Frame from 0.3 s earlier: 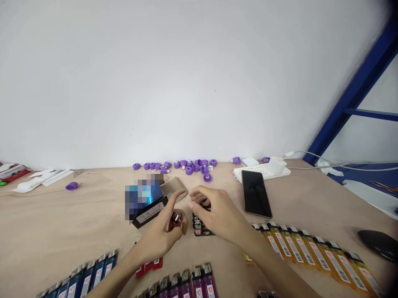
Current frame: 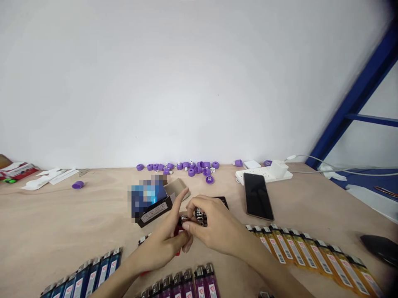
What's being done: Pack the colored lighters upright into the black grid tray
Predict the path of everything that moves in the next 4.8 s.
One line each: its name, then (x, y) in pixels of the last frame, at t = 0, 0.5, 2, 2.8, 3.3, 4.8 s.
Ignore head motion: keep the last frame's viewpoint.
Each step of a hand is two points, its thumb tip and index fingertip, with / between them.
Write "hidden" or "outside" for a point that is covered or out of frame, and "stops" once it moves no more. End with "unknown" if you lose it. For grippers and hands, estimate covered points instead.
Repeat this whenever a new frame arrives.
red lighter: (183, 223) (208, 185) (198, 197) stops
red lighter: (162, 258) (162, 258) (162, 258) (159, 254) (162, 258) (140, 255)
left hand: (190, 233)/(185, 190) (196, 221)/(193, 189) (154, 240)/(170, 216) (149, 276)/(167, 236) (158, 269)/(175, 230) (139, 275)/(150, 214)
right hand: (188, 223)/(196, 223) (212, 180)/(215, 181) (210, 190)/(202, 185) (236, 185)/(229, 175) (229, 189)/(222, 179) (227, 208)/(216, 190)

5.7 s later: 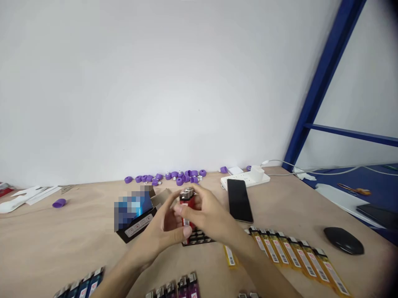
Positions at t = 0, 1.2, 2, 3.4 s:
red lighter: (187, 215) (186, 199) stops
red lighter: hidden (172, 200) (171, 200) (186, 198)
left hand: (195, 225)/(186, 188) (187, 198)/(178, 207) (187, 198)/(181, 203) (185, 200)/(185, 208)
right hand: (175, 207)/(178, 201) (178, 198)/(178, 197) (189, 207)/(183, 209) (181, 191)/(183, 192)

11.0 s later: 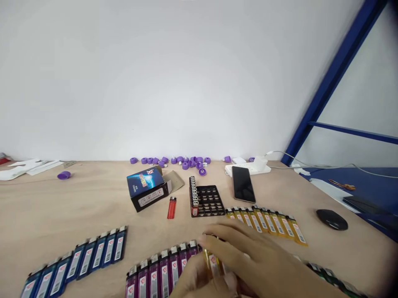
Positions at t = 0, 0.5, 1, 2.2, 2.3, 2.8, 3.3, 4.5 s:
yellow lighter: (215, 263) (201, 215) (203, 206) hidden hidden (202, 209) stops
yellow lighter: (206, 264) (190, 219) (190, 218) (191, 222) (191, 223) (208, 187) (205, 201) (204, 200)
left hand: (228, 269)/(232, 251) (209, 214)/(213, 225) (182, 222)/(198, 203) (195, 237)/(204, 241) (196, 240)/(206, 242) (198, 227)/(200, 198) (196, 229)/(204, 202) (194, 229)/(203, 201)
right hand: (220, 289)/(192, 242) (205, 201)/(202, 199) (206, 198)/(202, 199) (200, 211)/(193, 208) (199, 212)/(193, 210) (215, 181)/(215, 182) (207, 196)/(202, 197) (230, 182)/(219, 175)

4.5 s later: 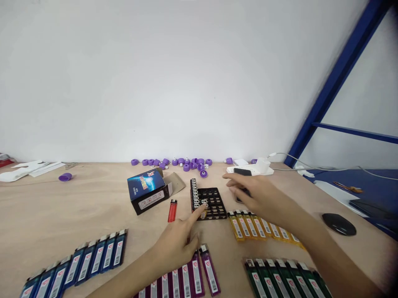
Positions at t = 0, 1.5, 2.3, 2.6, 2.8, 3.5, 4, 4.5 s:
yellow lighter: hidden (311, 237) (201, 216) (217, 175) (209, 192) (207, 199) stops
yellow lighter: hidden (299, 235) (189, 236) (184, 225) (197, 220) (194, 231) (194, 232) (180, 205)
left hand: (195, 234)/(205, 205) (196, 239)/(201, 223) (213, 233)/(218, 241) (183, 219)/(196, 200) (187, 220)/(200, 200) (180, 230)/(197, 203) (180, 232)/(197, 205) (197, 208)/(198, 212)
right hand: (232, 186)/(220, 178) (300, 240)/(291, 205) (204, 222)/(195, 215) (218, 171)/(215, 174) (212, 184)/(212, 191) (211, 194)/(210, 196) (210, 200)/(207, 202) (221, 195)/(212, 197)

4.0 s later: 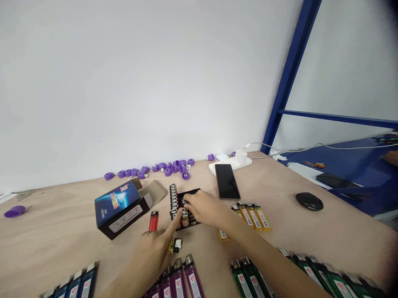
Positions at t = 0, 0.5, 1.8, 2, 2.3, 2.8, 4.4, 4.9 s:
yellow lighter: (175, 245) (148, 223) (184, 200) (184, 202) (182, 202) (182, 202) (182, 202) hidden
pair of yellow lighters: (237, 224) (237, 224) (237, 224) (237, 224) (237, 224) (237, 224) (242, 228) (156, 253)
left hand: (160, 249)/(178, 212) (169, 221)/(174, 224) (169, 232)/(178, 208) (171, 231)/(178, 206) (166, 241)/(180, 210) (169, 234)/(167, 197) (184, 244)/(189, 236) unknown
right hand: (190, 205)/(188, 208) (198, 198)/(189, 202) (185, 198)/(185, 202) (187, 200)/(184, 204) (197, 188)/(188, 189) (254, 174)/(245, 165) (243, 249)/(230, 197) (129, 293)/(129, 214)

